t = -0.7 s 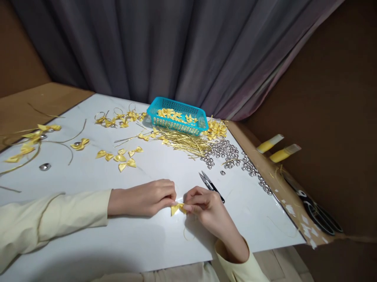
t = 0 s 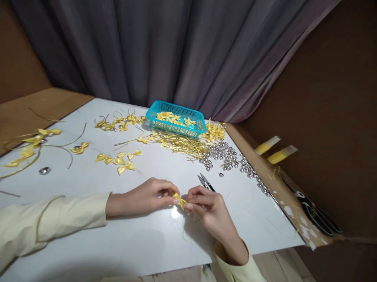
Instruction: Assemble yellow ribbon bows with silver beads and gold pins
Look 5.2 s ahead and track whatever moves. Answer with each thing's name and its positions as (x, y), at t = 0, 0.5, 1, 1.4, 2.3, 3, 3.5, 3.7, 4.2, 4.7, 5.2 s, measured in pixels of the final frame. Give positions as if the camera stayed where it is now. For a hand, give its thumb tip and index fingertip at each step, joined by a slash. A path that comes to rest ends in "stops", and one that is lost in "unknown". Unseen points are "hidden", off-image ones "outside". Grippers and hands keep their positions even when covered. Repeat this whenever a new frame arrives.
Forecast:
yellow ribbon bow: (179, 200) (181, 192) (176, 192) (172, 188) (172, 188) (172, 188) (171, 188) (172, 184) (180, 190) stops
needle with yellow thread: (186, 222) (192, 216) (194, 215) (184, 212) (181, 214) (180, 214) (191, 191) (188, 187) (183, 198) stops
left hand: (177, 201)/(179, 199) (180, 193)/(176, 206) (177, 188)/(178, 196) (172, 213)/(193, 207) (160, 230)/(185, 233) (153, 233)/(185, 225) (171, 188)/(167, 182) (172, 185)/(166, 186) (178, 190)/(179, 195) (178, 190)/(176, 199) (180, 190)/(177, 200)
right hand: (187, 203)/(182, 213) (191, 193)/(185, 198) (191, 201)/(179, 202) (197, 213)/(179, 213) (195, 222)/(176, 223) (194, 222)/(174, 223) (193, 192)/(190, 192) (191, 193)/(186, 189) (186, 201)/(183, 211) (186, 200)/(182, 206) (186, 202)/(181, 210)

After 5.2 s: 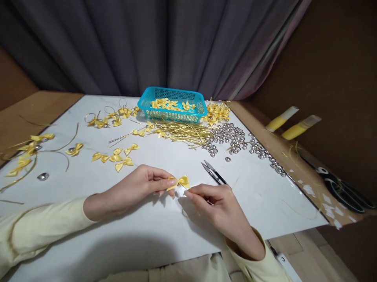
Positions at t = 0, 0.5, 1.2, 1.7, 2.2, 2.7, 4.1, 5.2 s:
yellow ribbon bow: (178, 183) (178, 180) (178, 180) (176, 182) (177, 180) (174, 184) (180, 200) (177, 179)
needle with yellow thread: (184, 189) (182, 186) (180, 187) (179, 189) (181, 186) (179, 191) (183, 201) (182, 183)
left hand: (179, 182)/(177, 193) (178, 180)/(174, 194) (175, 184)/(175, 196) (174, 187)/(176, 198) (176, 182)/(175, 192) (175, 186)/(176, 194) (170, 202)/(190, 200) (179, 181)/(182, 195)
right hand: (188, 194)/(183, 202) (185, 192)/(180, 207) (183, 192)/(181, 212) (182, 194)/(180, 211) (183, 191)/(181, 207) (182, 194)/(182, 213) (181, 199)/(176, 218) (180, 192)/(180, 193)

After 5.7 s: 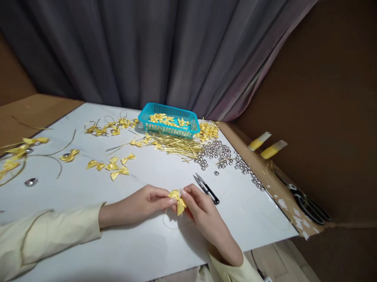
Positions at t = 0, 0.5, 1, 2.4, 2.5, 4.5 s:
yellow ribbon bow: (178, 201) (174, 219) (175, 208) (173, 223) stops
needle with yellow thread: (180, 193) (174, 207) (179, 198) (269, 172) (282, 176) (221, 178)
left hand: (176, 201)/(178, 212) (173, 214)/(174, 217) (173, 206)/(176, 214) (174, 219)/(171, 224) (175, 221)/(171, 226) (176, 220)/(171, 227)
right hand: (181, 189)/(182, 203) (171, 204)/(180, 219) (181, 189)/(184, 203) (270, 168)/(269, 182) (282, 172)/(285, 186) (227, 179)/(220, 182)

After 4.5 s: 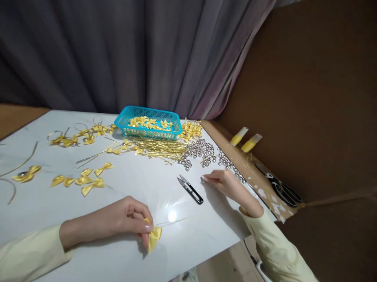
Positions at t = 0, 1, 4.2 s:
yellow ribbon bow: (152, 233) (152, 235) (151, 205)
needle with yellow thread: (204, 177) (209, 182) hidden
left hand: (155, 229)/(150, 238) (155, 229)/(150, 238) (151, 204)/(157, 212)
right hand: (209, 177)/(204, 180) (221, 183)/(221, 194) unknown

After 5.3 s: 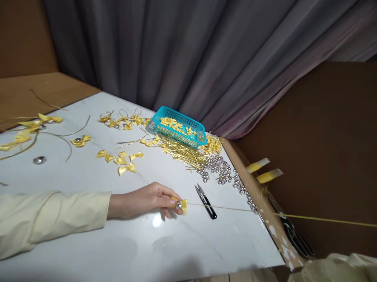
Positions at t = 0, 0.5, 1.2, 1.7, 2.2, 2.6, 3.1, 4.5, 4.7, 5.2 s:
needle with yellow thread: hidden hidden (188, 215) (184, 216) (183, 215) (184, 216) (182, 216) (177, 212) (178, 208) (178, 202)
silver bead: (178, 205) (176, 210) (170, 213) (171, 215) (170, 215) (170, 217) (168, 217) (169, 214) (169, 218) (170, 218)
left hand: (183, 202)/(185, 211) (185, 204)/(185, 213) (180, 205)/(179, 213) (180, 206)/(176, 212) (179, 206)/(175, 213) (180, 207)/(176, 214) (170, 209)/(175, 214) (169, 209)/(176, 213) (169, 210)/(176, 216) (170, 209)/(180, 214)

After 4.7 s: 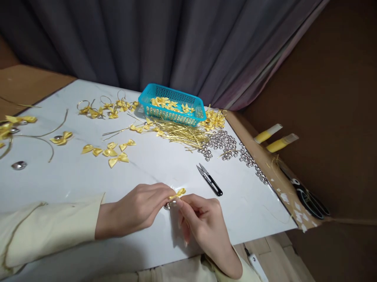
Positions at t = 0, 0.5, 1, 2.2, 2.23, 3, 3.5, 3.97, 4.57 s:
yellow ribbon bow: (177, 194) (178, 193) (182, 211) (185, 221) (185, 219) (181, 198) (177, 183) (175, 170) (171, 166)
needle with yellow thread: (176, 193) (176, 188) (187, 200) (216, 130) (219, 127) (246, 118) (255, 120) (257, 120) (260, 120)
silver bead: (167, 205) (168, 206) hidden (172, 227) (172, 226) (167, 214) (170, 197) (166, 180) (166, 178)
left hand: (166, 198)/(176, 202) (166, 197)/(178, 200) (162, 207)/(183, 214) (171, 213)/(184, 225) (172, 211)/(183, 223) (175, 197)/(177, 208) (174, 185)/(173, 192) (172, 173)/(171, 177) (168, 167)/(166, 172)
right hand: (176, 199)/(175, 216) (176, 202)/(176, 224) (187, 193)/(195, 207) (216, 124)/(229, 145) (218, 121)/(231, 141) (247, 108)/(257, 121) (257, 108)/(264, 123) (260, 109)/(266, 124) (262, 110)/(268, 125)

